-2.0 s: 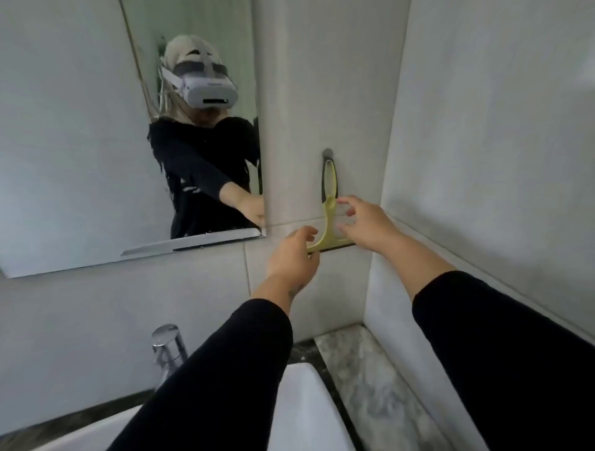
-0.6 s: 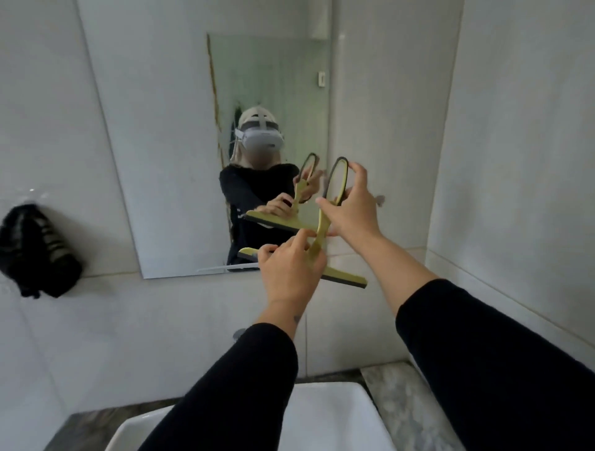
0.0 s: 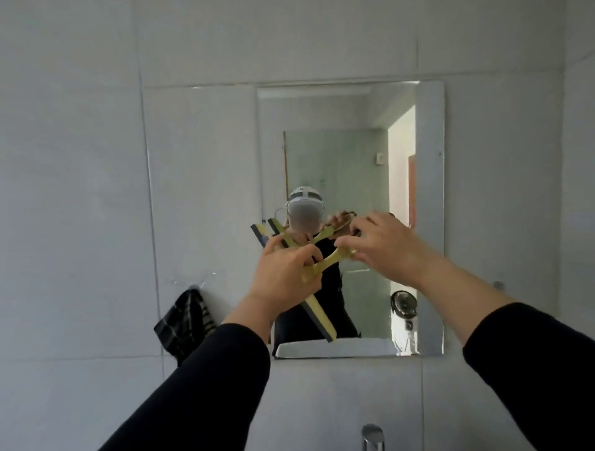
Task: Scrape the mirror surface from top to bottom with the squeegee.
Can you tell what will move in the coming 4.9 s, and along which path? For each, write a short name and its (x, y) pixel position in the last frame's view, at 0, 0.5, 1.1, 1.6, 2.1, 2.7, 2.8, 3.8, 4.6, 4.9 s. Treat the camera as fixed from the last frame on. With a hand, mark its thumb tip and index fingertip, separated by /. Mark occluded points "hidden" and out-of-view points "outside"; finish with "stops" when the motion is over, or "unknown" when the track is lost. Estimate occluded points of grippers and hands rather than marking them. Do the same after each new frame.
yellow-green squeegee: (335, 257) (314, 118) (303, 127) (324, 131) (355, 133) (360, 131) (362, 132) (426, 128) (455, 140) (446, 158)
left hand: (317, 272)/(319, 258) (293, 225)/(274, 203) (304, 229)/(279, 191) (303, 228)/(279, 191) (301, 228)/(278, 194) (345, 228)/(310, 192) (346, 228)/(310, 192) (347, 222)/(310, 193) (368, 231)/(332, 195) (369, 232)/(332, 195)
right hand: (363, 262)/(344, 246) (339, 125)/(310, 104) (316, 136)/(290, 116) (339, 139)/(310, 118) (371, 135)/(340, 125) (359, 136)/(339, 126) (363, 135)/(342, 126) (434, 129)/(405, 120) (457, 143)/(432, 127) (452, 162)/(436, 138)

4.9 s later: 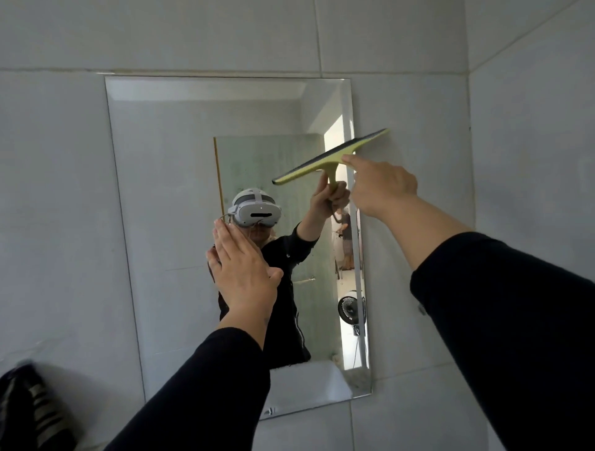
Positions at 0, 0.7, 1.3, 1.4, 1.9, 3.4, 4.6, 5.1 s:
yellow-green squeegee: (353, 172) (323, 205) (285, 223) (273, 229) (244, 239) (188, 264) (294, 304) (320, 310)
left hand: (276, 264)/(223, 221) (277, 266)/(225, 222) (243, 273)/(199, 229) (225, 285)/(171, 243) (196, 311)/(134, 267) (177, 324)/(116, 292) (252, 352)/(192, 320) (259, 351)/(198, 318)
right hand: (360, 178)/(343, 148) (324, 212)/(337, 191) (274, 226)/(292, 213) (264, 231)/(288, 216) (241, 238)/(262, 219) (186, 277)/(172, 240) (299, 304)/(258, 287) (330, 309)/(287, 291)

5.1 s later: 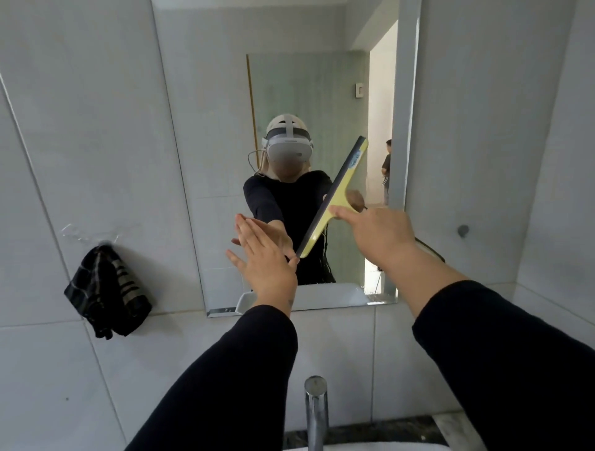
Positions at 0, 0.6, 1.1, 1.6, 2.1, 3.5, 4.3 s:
yellow-green squeegee: (359, 218) (385, 246) (384, 273) (389, 266) (346, 280) (215, 302) (227, 348)
left hand: (296, 254)/(243, 218) (297, 254)/(244, 218) (295, 261)/(243, 221) (292, 266)/(244, 221) (288, 267)/(244, 221) (212, 295)/(193, 246) (167, 332)/(171, 286)
right hand: (369, 217)/(327, 199) (385, 248)/(369, 224) (386, 261)/(374, 252) (402, 266)/(399, 250) (354, 289)/(357, 265) (227, 295)/(238, 265) (229, 348)/(231, 313)

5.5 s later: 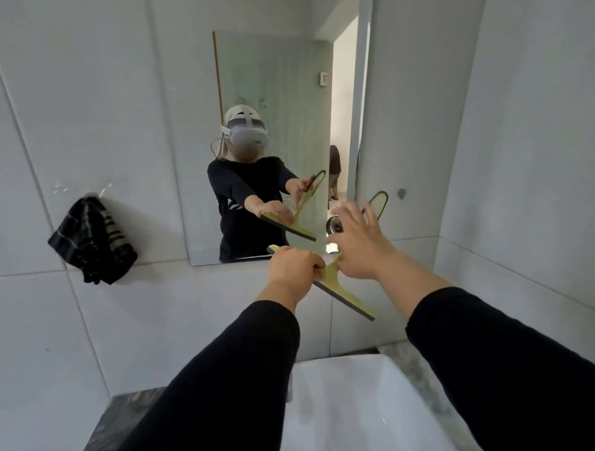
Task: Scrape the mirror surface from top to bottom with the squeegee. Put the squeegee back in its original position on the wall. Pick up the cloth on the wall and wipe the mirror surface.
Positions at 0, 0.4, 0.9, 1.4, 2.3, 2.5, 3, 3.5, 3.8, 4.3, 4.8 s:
yellow-green squeegee: (341, 257) (393, 233) (404, 231) (407, 238) (404, 234) stops
black plaid cloth: (93, 241) (93, 241) (93, 241) (93, 241) (93, 241) (93, 241) (111, 241) (116, 242) (117, 218) (180, 130) (211, 87)
left hand: (314, 267)/(323, 265) (365, 254)/(368, 254) (387, 253)/(395, 234) (384, 267)/(397, 248) (307, 263)/(315, 261) (241, 258)/(250, 255) (78, 234)/(78, 221) (74, 226)/(82, 216) (78, 195)/(72, 192) (146, 100)/(149, 85) (163, 37)/(182, 37)
right hand: (334, 255)/(322, 237) (385, 215)/(406, 176) (398, 217)/(412, 186) (397, 233)/(407, 200) (331, 253)/(326, 243) (267, 254)/(263, 245) (114, 224)/(106, 214) (105, 216)/(91, 204) (104, 186)/(83, 177) (169, 101)/(153, 70) (206, 37)/(212, 5)

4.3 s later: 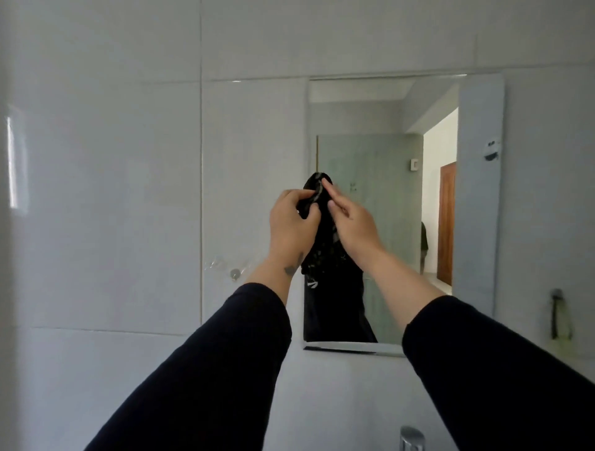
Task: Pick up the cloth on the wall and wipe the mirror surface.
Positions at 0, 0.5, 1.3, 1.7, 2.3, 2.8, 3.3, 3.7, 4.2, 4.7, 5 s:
black plaid cloth: (320, 221) (351, 181) (349, 116) (366, 115) (372, 115) (465, 113) (508, 166) (469, 183) (400, 184) (341, 189) (340, 207)
left hand: (312, 203)/(314, 191) (334, 157)/(344, 154) (321, 204)/(303, 175) (327, 207)/(303, 174) (343, 197)/(322, 161) (388, 203)/(352, 166) (391, 205)/(353, 167) (391, 206)/(353, 168) (343, 230)/(301, 191) (338, 237)/(296, 201) (335, 237)/(298, 202)
right hand: (328, 202)/(319, 179) (361, 152)/(366, 129) (316, 112)/(316, 86) (336, 110)/(334, 78) (346, 117)/(338, 93) (444, 107)/(446, 76) (495, 154)/(506, 129) (451, 174)/(458, 150) (376, 183)/(381, 153) (316, 191)/(314, 161) (316, 215)/(305, 186)

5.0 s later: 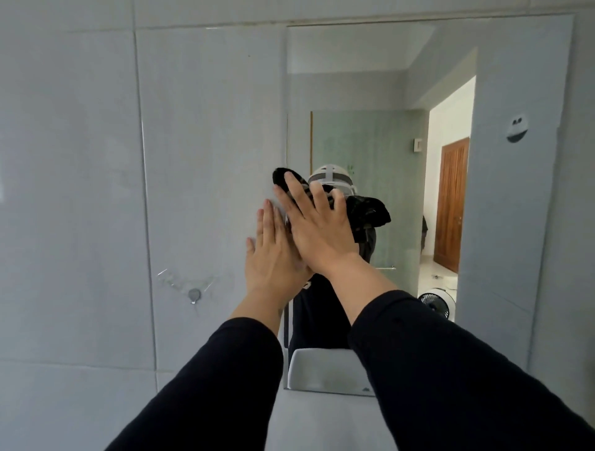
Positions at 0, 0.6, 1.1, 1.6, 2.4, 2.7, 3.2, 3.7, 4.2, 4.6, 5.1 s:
black plaid cloth: (330, 209) (450, 236) (531, 270) (491, 301) (337, 280) (331, 302) (421, 332) (506, 369) (466, 389) (391, 373) (308, 381)
left hand: (322, 251)/(273, 203) (394, 295)/(341, 243) (400, 302)/(353, 251) (405, 302)/(354, 252) (317, 342)/(268, 292) (310, 347)/(268, 295) (326, 360)/(279, 314) (332, 365)/(284, 315) (333, 366)/(285, 316) (314, 382)/(274, 326) (250, 390)/(234, 348)
right hand: (297, 220)/(283, 182) (412, 239)/(410, 200) (503, 261)/(513, 228) (458, 295)/(468, 259) (303, 302)/(296, 258) (296, 328)/(283, 286) (387, 337)/(379, 299) (485, 362)/(497, 331) (442, 386)/(449, 354) (363, 381)/(351, 341) (280, 397)/(256, 360)

